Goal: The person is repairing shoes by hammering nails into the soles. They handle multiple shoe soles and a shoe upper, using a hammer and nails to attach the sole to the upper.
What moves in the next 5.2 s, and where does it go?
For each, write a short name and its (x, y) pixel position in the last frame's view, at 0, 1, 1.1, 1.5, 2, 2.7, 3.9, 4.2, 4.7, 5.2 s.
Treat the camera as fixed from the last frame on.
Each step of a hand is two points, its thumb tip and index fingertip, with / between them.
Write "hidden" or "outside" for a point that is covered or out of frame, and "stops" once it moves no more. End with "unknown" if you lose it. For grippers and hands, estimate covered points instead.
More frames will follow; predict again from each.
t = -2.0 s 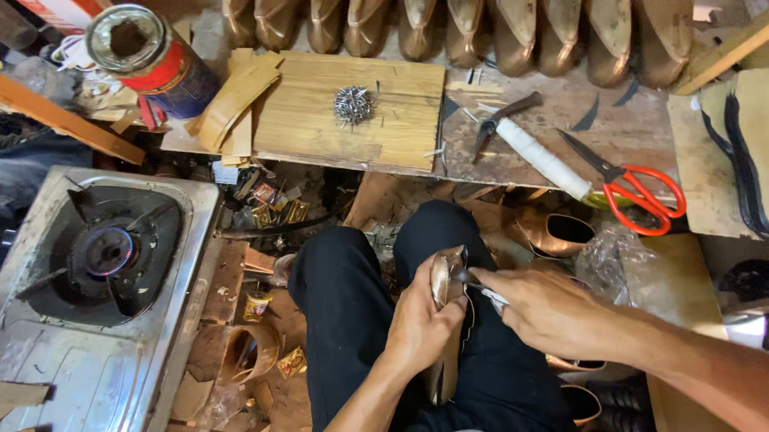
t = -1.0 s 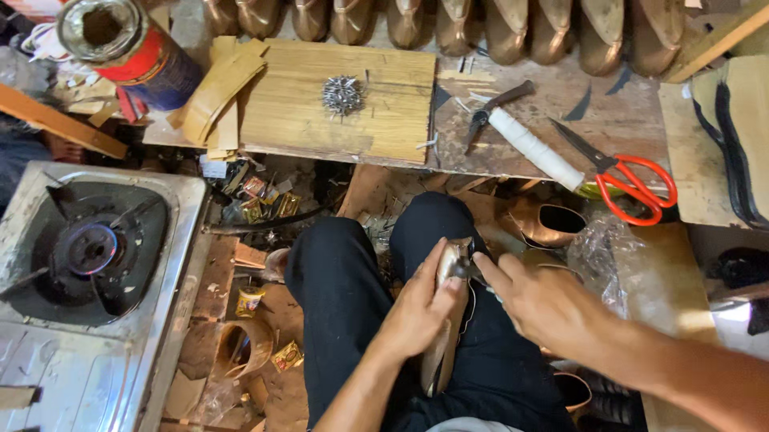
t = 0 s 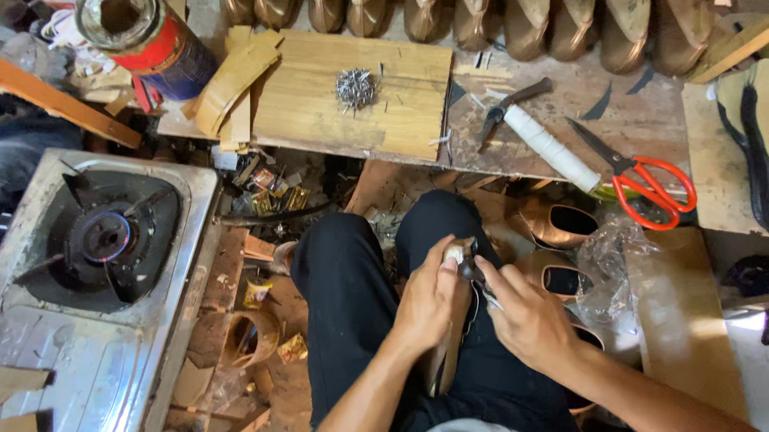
bronze shoe on a last: (448, 314) (456, 321) (450, 322) (451, 325) (462, 318) (458, 320) (467, 320) (446, 328) (426, 326) (413, 321)
lasting pincers with cloth-wrapped handles: (484, 289) (501, 258) (489, 263) (486, 262) (515, 294) (511, 294) (518, 304) (492, 310) (454, 318) (479, 378)
left hand: (448, 261)/(448, 237) (461, 267)/(465, 242) (461, 268)/(464, 243) (463, 272)/(462, 256) (470, 272)/(468, 246) (468, 275)/(462, 248) (466, 301)/(465, 261) (447, 291)/(453, 259) (414, 284)/(424, 261) (383, 284)/(395, 254)
right hand: (491, 304)/(478, 255) (485, 271)/(486, 228) (476, 272)/(476, 230) (480, 274)/(475, 237) (518, 319)/(501, 274) (511, 318)/(497, 265) (516, 327)/(502, 300) (490, 325)/(486, 291) (451, 339)/(452, 288) (465, 385)/(462, 331)

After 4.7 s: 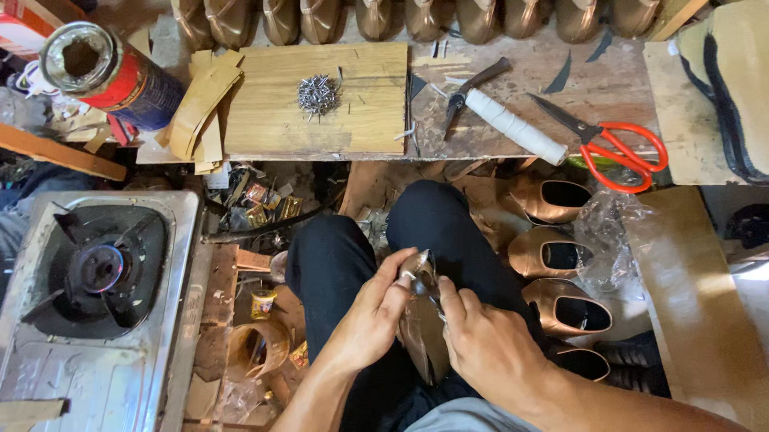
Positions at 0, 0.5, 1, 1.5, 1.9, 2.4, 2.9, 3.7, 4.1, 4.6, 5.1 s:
bronze shoe on a last: (422, 317) (410, 313) (420, 294) (430, 297) stops
lasting pincers with cloth-wrapped handles: (437, 305) (471, 360) (484, 346) stops
hammer with white wrapped handle: (502, 121) (502, 121) (495, 110) (470, 225) (574, 227) (525, 289) (465, 251) (454, 257) (447, 252) (521, 314) (530, 245)
left hand: (404, 277)/(414, 254) (376, 281)/(386, 250) (376, 221)/(418, 220) (379, 223)/(428, 219) (401, 226)/(430, 221) (377, 225)/(430, 224) (375, 223)/(429, 219) stops
right hand: (449, 326)/(444, 276) (469, 369)/(460, 317) (502, 131)/(509, 95) (465, 260)/(478, 242) (550, 264)/(549, 272) (476, 282)/(474, 255) (475, 270)/(477, 257) (470, 286)/(474, 268) (469, 283)/(479, 263) (488, 300)/(490, 272) (531, 266)/(512, 243)

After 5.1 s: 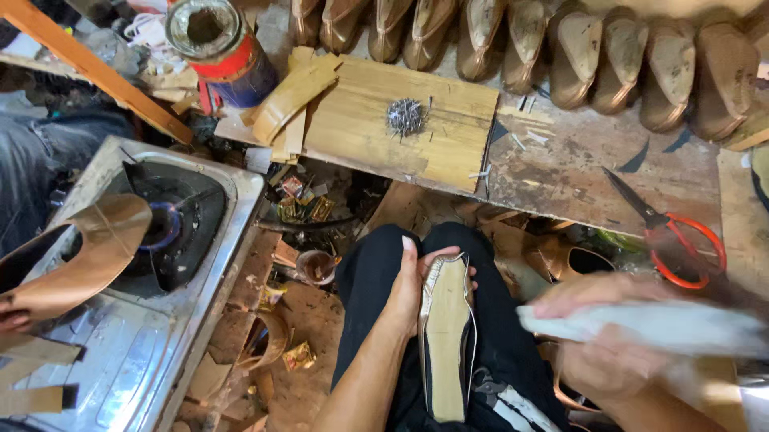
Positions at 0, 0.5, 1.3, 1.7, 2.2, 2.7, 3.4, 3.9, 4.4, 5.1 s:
bronze shoe on a last: (447, 336) (448, 343) (427, 336) (448, 346) (457, 348) (468, 350) (440, 332) (445, 333) (454, 341) (479, 334)
lasting pincers with cloth-wrapped handles: (511, 403) (511, 403) (492, 403) (526, 368) (568, 382) (532, 381) (521, 303) (454, 98) (514, 308) (548, 329)
hammer with white wrapped handle: (631, 324) (605, 197) stops
left hand: (407, 242)/(459, 251) (459, 278)/(451, 264) (422, 286)/(424, 263) (432, 292)/(447, 277) (450, 298)/(460, 280) (466, 305)/(471, 283) (418, 261)/(435, 261) (445, 281)/(442, 263) (461, 298)/(451, 268) (489, 332)/(472, 287)
right hand: (576, 334)/(556, 305) (587, 209)/(603, 175) (489, 416)/(484, 364) (509, 393)/(495, 379) (536, 421)/(497, 345) (533, 398)/(495, 344) (511, 315)/(503, 272) (488, 105)/(469, 82) (507, 328)/(503, 308) (554, 338)/(536, 326)

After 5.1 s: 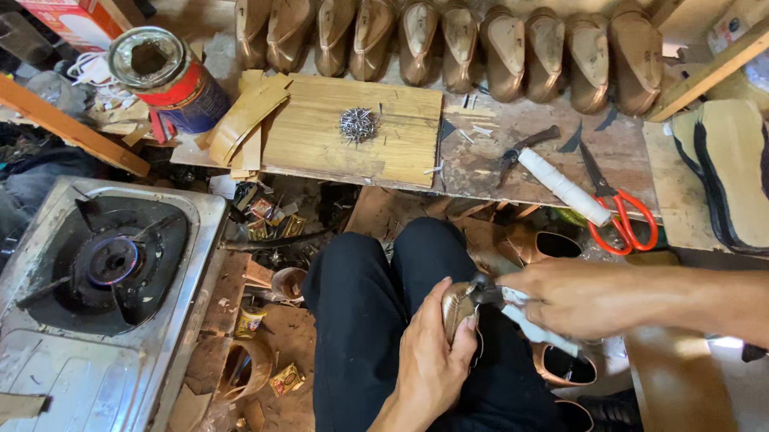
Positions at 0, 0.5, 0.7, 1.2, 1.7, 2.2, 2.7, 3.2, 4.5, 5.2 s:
bronze shoe on a last: (458, 324) (454, 324) (445, 322) (407, 294) (389, 308) (410, 322) (407, 311) (415, 318) (409, 328) (408, 324)
lasting pincers with cloth-wrapped handles: (514, 305) (496, 292) (484, 304) (458, 286) (415, 309) (460, 337) (436, 307) (465, 318) (450, 324) (441, 321)
left hand: (467, 320)/(445, 279) (461, 317)/(439, 277) (452, 314)/(429, 277) (425, 298)/(392, 251) (366, 297)/(376, 261) (404, 325)/(398, 280) (393, 303)/(396, 266) (415, 313)/(405, 274) (406, 332)/(397, 280) (392, 315)/(394, 281)
right hand: (527, 316)/(510, 308) (507, 311)/(477, 284) (490, 323)/(477, 297) (475, 301)/(457, 260) (430, 319)/(416, 271) (472, 352)/(457, 349) (454, 316)/(424, 268) (482, 341)/(437, 285) (485, 345)/(435, 301) (475, 341)/(429, 287)

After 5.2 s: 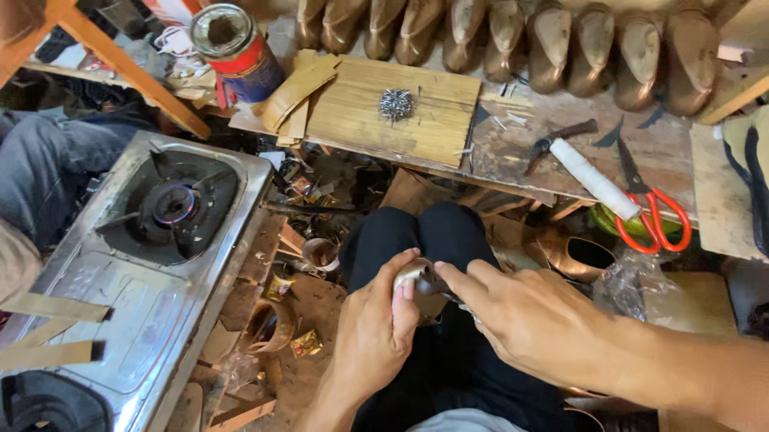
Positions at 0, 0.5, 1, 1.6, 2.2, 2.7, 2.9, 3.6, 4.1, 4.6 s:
lasting pincers with cloth-wrapped handles: (454, 299) (449, 306) (448, 317) (473, 315) (466, 303) (464, 299) (457, 295) (470, 295) (454, 296) (446, 309)
left hand: (406, 281)/(413, 252) (402, 279)/(408, 253) (399, 299)/(406, 260) (429, 318)/(419, 272) (420, 306)/(422, 259) (411, 286)/(420, 253) (400, 279)/(413, 248) (411, 281)/(424, 250) (405, 276)/(415, 250) (401, 279)/(408, 259)
right hand: (486, 323)/(446, 265) (463, 328)/(435, 266) (458, 340)/(438, 293) (498, 344)/(461, 300) (486, 318)/(457, 269) (505, 316)/(458, 258) (471, 309)/(441, 255) (484, 320)/(451, 261) (464, 307)/(445, 256) (462, 319)/(445, 267)

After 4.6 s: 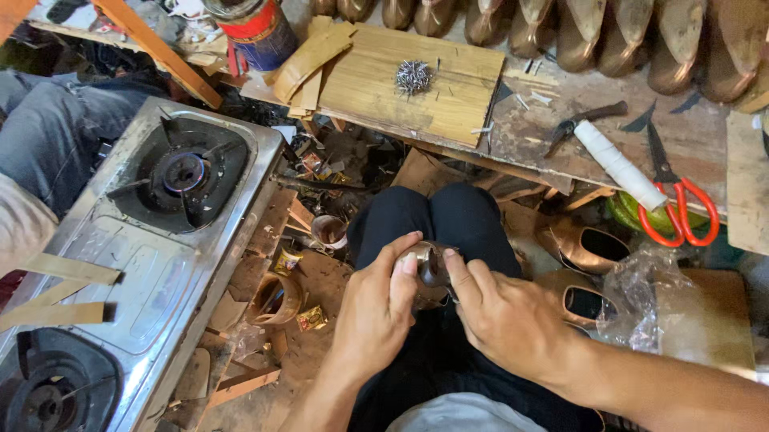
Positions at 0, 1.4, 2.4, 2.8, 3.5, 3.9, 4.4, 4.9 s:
bronze shoe on a last: (424, 275) (429, 287) (427, 296) (427, 296) (427, 298) (425, 297) (415, 292) (402, 304)
lasting pincers with cloth-wrapped handles: (452, 292) (451, 338) (449, 374) (447, 377) (456, 388) (446, 377) (431, 331) (450, 383)
left hand: (409, 259)/(416, 240) (414, 307)/(410, 273) (416, 344)/(410, 296) (415, 343)/(412, 295) (414, 356)/(418, 315) (412, 344)/(414, 315) (380, 310)/(387, 287) (372, 310)/(388, 290)
right hand: (468, 302)/(454, 249) (457, 359)/(448, 299) (448, 384)/(449, 334) (443, 378)/(442, 333) (447, 400)/(439, 367) (444, 388)/(444, 368) (420, 342)/(421, 328) (451, 386)/(458, 367)

